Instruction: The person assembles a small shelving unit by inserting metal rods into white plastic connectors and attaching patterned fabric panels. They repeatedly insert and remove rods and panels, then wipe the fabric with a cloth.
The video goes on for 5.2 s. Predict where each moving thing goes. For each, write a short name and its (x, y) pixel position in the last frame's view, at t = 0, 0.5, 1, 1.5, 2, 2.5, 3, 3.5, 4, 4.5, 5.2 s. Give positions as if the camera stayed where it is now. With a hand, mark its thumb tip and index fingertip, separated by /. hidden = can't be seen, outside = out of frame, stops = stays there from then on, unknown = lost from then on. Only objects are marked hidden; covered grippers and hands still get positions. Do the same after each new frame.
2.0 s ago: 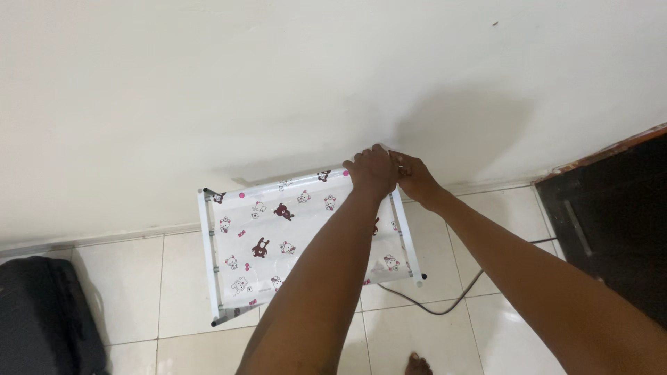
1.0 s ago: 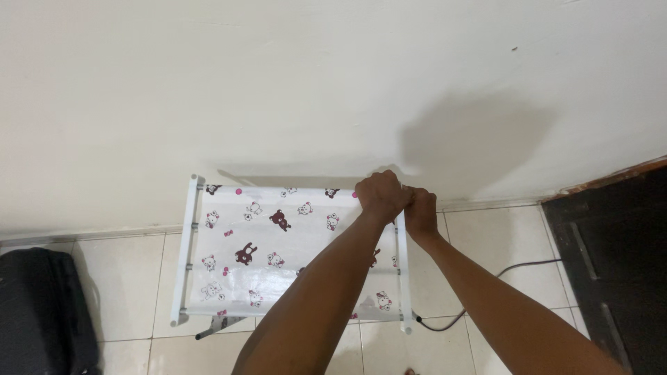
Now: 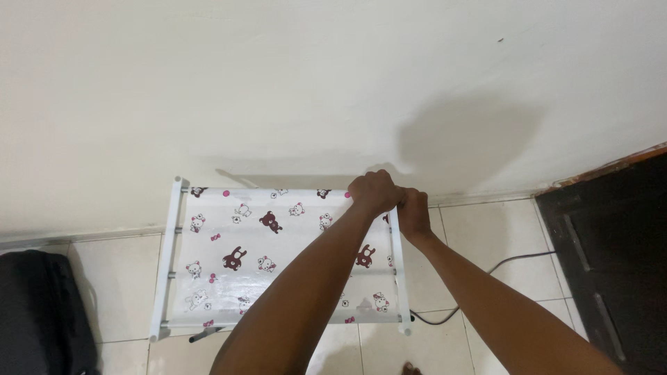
bear-print fabric shelf panel: (281, 256) (289, 218) (309, 252) (349, 242) (424, 253) outside hidden hidden hidden outside outside
white plastic connector bar: (167, 258) (154, 215) (184, 255) (188, 243) (245, 219) (530, 302) outside hidden outside outside outside
white connector with four metal rods: (399, 266) (428, 243) (443, 269) (510, 265) (636, 333) outside hidden hidden hidden outside outside
left hand: (400, 193)/(383, 193) (418, 147)/(410, 155) (451, 163)/(415, 173) (200, 253)/(211, 231) (244, 254)/(246, 201) outside/(483, 321) outside unknown
right hand: (395, 192)/(395, 204) (401, 197)/(400, 193) (436, 234)/(436, 207) (512, 227)/(500, 203) (647, 354)/(630, 311) outside unknown

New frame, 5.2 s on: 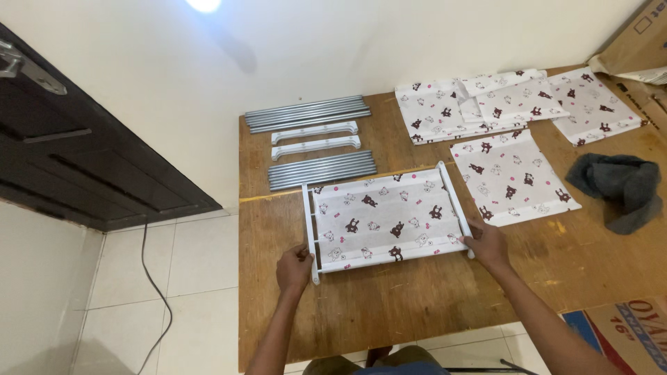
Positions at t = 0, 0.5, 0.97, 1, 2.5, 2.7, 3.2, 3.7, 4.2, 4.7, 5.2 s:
bear-print fabric shelf panel: (386, 219) (384, 219) (375, 222) (373, 222) (385, 206) (380, 205) stops
white plastic connector bar: (310, 232) (316, 228) (315, 235) (313, 236) (311, 222) (316, 221) (313, 212) (313, 212) (311, 212) (318, 197) (314, 196)
white connector with four metal rods: (455, 208) (454, 209) (441, 207) (440, 207) (459, 195) (449, 192) (448, 193) (439, 196) (436, 192) (441, 198) (442, 198)
left hand: (311, 256)/(306, 245) (318, 223)/(315, 223) (314, 196)/(289, 176) (314, 192)/(287, 167) (313, 195)/(318, 197) (313, 193)/(317, 190) (321, 193)/(317, 184) (323, 190)/(321, 184) (322, 190)/(318, 183) (322, 193)/(316, 193) (325, 208)/(324, 202)
right hand: (462, 241)/(468, 222) (374, 195)/(375, 183) (310, 181)/(311, 182) (310, 182)/(310, 183) (314, 176)/(318, 175) (314, 176)/(316, 162) (320, 194)/(320, 188) (322, 190)/(316, 182) (324, 192)/(316, 183) (325, 182)/(324, 176) (328, 215)/(327, 206)

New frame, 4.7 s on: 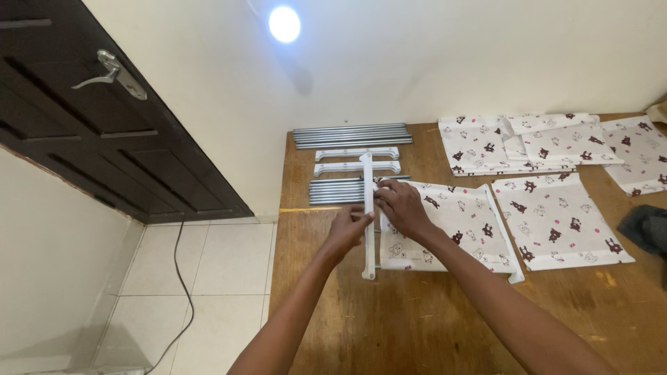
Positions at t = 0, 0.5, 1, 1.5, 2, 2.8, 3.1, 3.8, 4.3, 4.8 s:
bear-print fabric shelf panel: (443, 227) (439, 229) (437, 229) (438, 229) (443, 252) (446, 251) (440, 249) (437, 244) stops
white plastic connector bar: (369, 216) (365, 214) (361, 215) (361, 214) (371, 210) (368, 216) (365, 212) (370, 189) (401, 172) (389, 164)
white connector with four metal rods: (502, 232) (501, 233) (497, 232) (496, 232) (513, 270) (516, 266) (510, 263) (512, 251) (518, 282) (518, 282)
left hand: (374, 212)/(366, 212) (376, 228)/(374, 222) (378, 234)/(376, 225) (380, 233)/(375, 224) (379, 237)/(371, 223) (366, 249)/(363, 251) (368, 269)/(369, 260) (367, 227)/(362, 223) (380, 198)/(375, 183) (337, 163)/(333, 162)
right hand: (376, 202)/(376, 196) (376, 234)/(376, 226) (378, 232)/(378, 228) (378, 231)/(379, 229) (374, 239)/(370, 228) (367, 273)/(367, 255) (367, 271)/(364, 260) (368, 280)/(362, 270) (463, 158)/(462, 144) (455, 167)/(457, 168)

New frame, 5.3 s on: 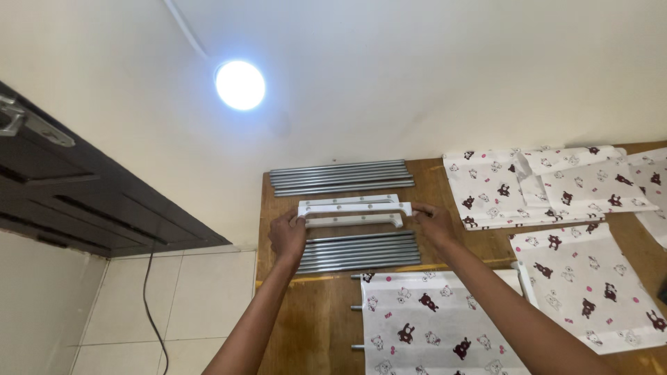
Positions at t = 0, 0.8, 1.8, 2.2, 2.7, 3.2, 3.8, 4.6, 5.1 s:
bear-print fabric shelf panel: (440, 325) (440, 325) (391, 327) (378, 323) (318, 324) (284, 325) (238, 304) (525, 253) (537, 188)
white plastic connector bar: (354, 208) (345, 197) stops
white connector with four metal rods: (525, 286) (525, 286) (511, 330) (512, 336) (461, 319) (451, 316) (449, 290) stops
left hand: (301, 218)/(299, 213) (312, 234)/(301, 224) (315, 334)/(304, 336) (297, 330)/(291, 324) (235, 339)/(231, 332) (199, 336)/(197, 326) (120, 296)/(126, 266) (455, 238)/(432, 206) (483, 183)/(451, 159)
right hand: (416, 214)/(411, 205) (439, 235)/(440, 220) (531, 335)/(532, 321) (459, 337)/(455, 326) (467, 331)/(459, 311) (391, 322)/(401, 298) (355, 305)/(339, 318) (643, 294)/(628, 265) (609, 195)/(604, 181)

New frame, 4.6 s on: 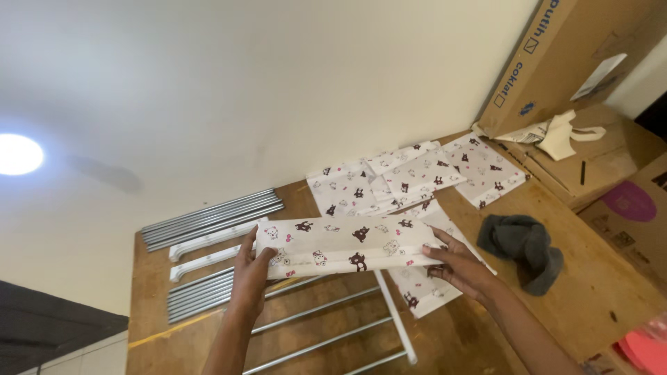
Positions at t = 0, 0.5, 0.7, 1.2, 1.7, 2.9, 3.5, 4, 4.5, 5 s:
bear-print fabric shelf panel: (346, 246) (332, 196) (322, 197) (339, 147) (371, 161) (370, 187) (368, 189) stops
bear-print fabric sheet: (420, 175) (420, 175) (420, 173) (440, 173) (468, 191) (477, 184) (468, 185) (484, 137) (427, 250) (433, 251)
bear-print fabric sheet: (398, 157) (398, 157) (391, 156) (422, 148) hidden hidden hidden (474, 183) (474, 183) (480, 183)
left hand: (276, 251)/(260, 228) (289, 198)/(263, 184) (289, 186)/(262, 175) (328, 125)/(307, 116) (336, 191)/(328, 186) (336, 214)/(327, 201) (363, 220)/(359, 204) (387, 197)/(374, 192) (400, 269)/(380, 245) (426, 283)/(416, 247)
right hand: (427, 252)/(425, 232) (419, 181)/(416, 171) (405, 175)/(391, 158) (407, 180)/(400, 166) (440, 198)/(432, 184) (444, 179)/(439, 171) (455, 158)/(452, 159) (480, 133)/(481, 128) (446, 302)/(440, 290) (472, 225)/(465, 208)

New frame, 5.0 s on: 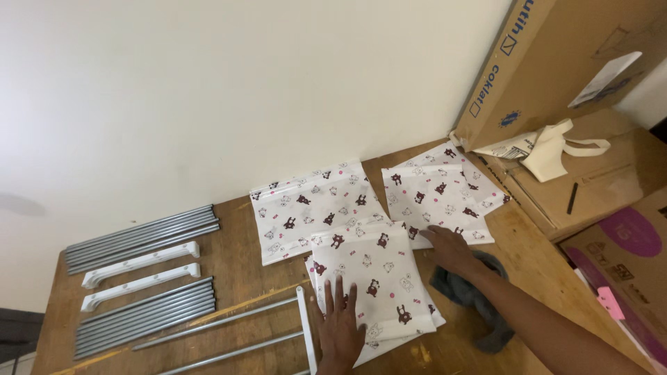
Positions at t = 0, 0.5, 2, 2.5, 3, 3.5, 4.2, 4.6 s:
white connector with four metal rods: (240, 342) (240, 342) (240, 342) (240, 342) (240, 342) (240, 342) outside outside
bear-print fabric sheet: (436, 205) (440, 196) (374, 296) hidden hidden hidden hidden hidden
bear-print fabric sheet: (469, 174) (469, 174) (434, 215) (381, 293) (371, 292) stops
dark gray cloth: (474, 297) (474, 297) (474, 297) (474, 297) (474, 297) (455, 280) (443, 294) (436, 287)
left hand: (357, 327)/(350, 283) (369, 334)/(357, 313) (351, 336)/(345, 303) (333, 311)/(323, 290) (359, 333)/(351, 310) (367, 348)/(353, 306) (326, 327)/(321, 311) (239, 364)/(234, 344)
right hand: (428, 252)/(421, 231) (435, 224)/(432, 218) (412, 242)/(412, 232) (361, 359)/(355, 354) (385, 319)/(383, 315) (449, 265)/(448, 253) (393, 285)/(389, 277) (321, 322)/(321, 308)

